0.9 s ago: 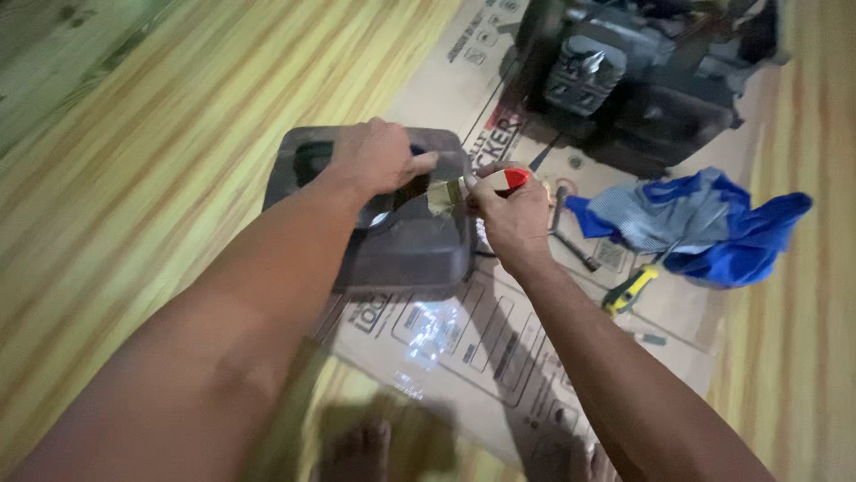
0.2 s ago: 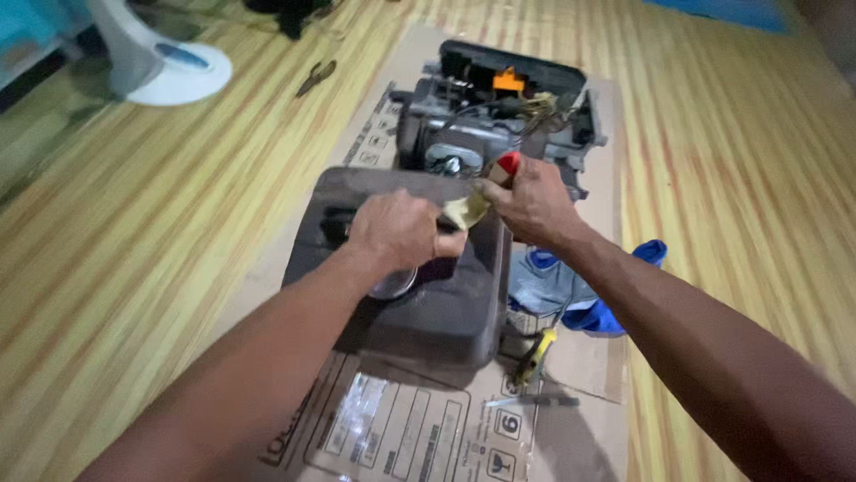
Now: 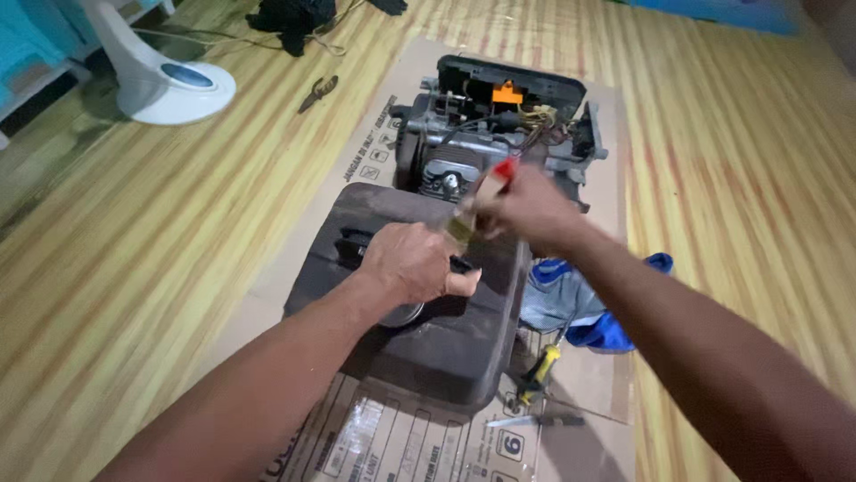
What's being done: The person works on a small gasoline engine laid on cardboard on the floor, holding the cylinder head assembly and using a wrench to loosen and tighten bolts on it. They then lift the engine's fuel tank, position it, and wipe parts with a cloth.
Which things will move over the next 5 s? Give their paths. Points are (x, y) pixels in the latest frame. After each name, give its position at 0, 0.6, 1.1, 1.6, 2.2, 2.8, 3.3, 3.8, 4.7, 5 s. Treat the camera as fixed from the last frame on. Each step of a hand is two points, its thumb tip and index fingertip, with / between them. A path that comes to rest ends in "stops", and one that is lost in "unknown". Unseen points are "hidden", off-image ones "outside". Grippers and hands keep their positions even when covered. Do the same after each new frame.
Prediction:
dark fuel tank with silver cap: (408, 292) (407, 292) (400, 312) (415, 305) (424, 238) (422, 237) (405, 286) (405, 292) (382, 320) (377, 338)
paintbrush with red-tipped handle: (479, 204) (539, 216) (560, 237) (515, 241) (502, 288) (503, 298) (510, 299) (458, 412) (580, 240) (527, 182)
left hand: (482, 283)/(450, 264) (478, 255)/(423, 249) (459, 227)/(400, 246) (466, 205)/(413, 232) (437, 108)/(397, 143) (403, 118)/(410, 155) (356, 176)/(382, 203) (414, 175)/(435, 206) (418, 227)/(374, 250) (421, 269)/(381, 275)
right hand: (489, 182)/(491, 184) (530, 213)/(540, 211) (543, 238)/(548, 240) (499, 249)/(500, 235) (519, 298)/(517, 290) (489, 314)/(486, 295) (503, 318)/(501, 308) (453, 432)/(450, 413) (555, 226)/(564, 247) (518, 169)/(513, 197)

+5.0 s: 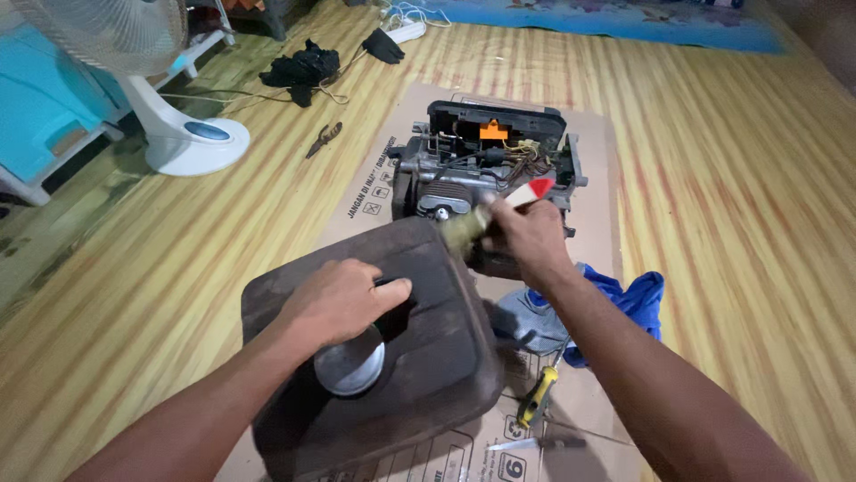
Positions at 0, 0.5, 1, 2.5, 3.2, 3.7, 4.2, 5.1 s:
dark fuel tank with silver cap: (372, 348) (388, 355) (417, 351) (397, 350) (394, 324) (413, 339) (420, 342) (350, 324)
paintbrush with red-tipped handle: (498, 210) (513, 344) hidden hidden hidden hidden hidden hidden
blue and grey cloth: (588, 316) (588, 316) (583, 259) (508, 228) (511, 223) (532, 259) (528, 275) (443, 265)
left hand: (406, 288)/(375, 296) (400, 299)/(371, 301) (450, 286)/(417, 302) (422, 284)/(391, 294) (400, 249)/(366, 267) (417, 268)/(391, 280) (419, 280)/(400, 286) (406, 264)/(355, 258)
right hand: (489, 200)/(488, 223) (522, 317)/(547, 327) (621, 240)/(636, 232) (536, 241)/(522, 235) (463, 221)/(447, 202) (490, 257)/(469, 241) (497, 292)/(472, 278) (433, 255)/(426, 248)

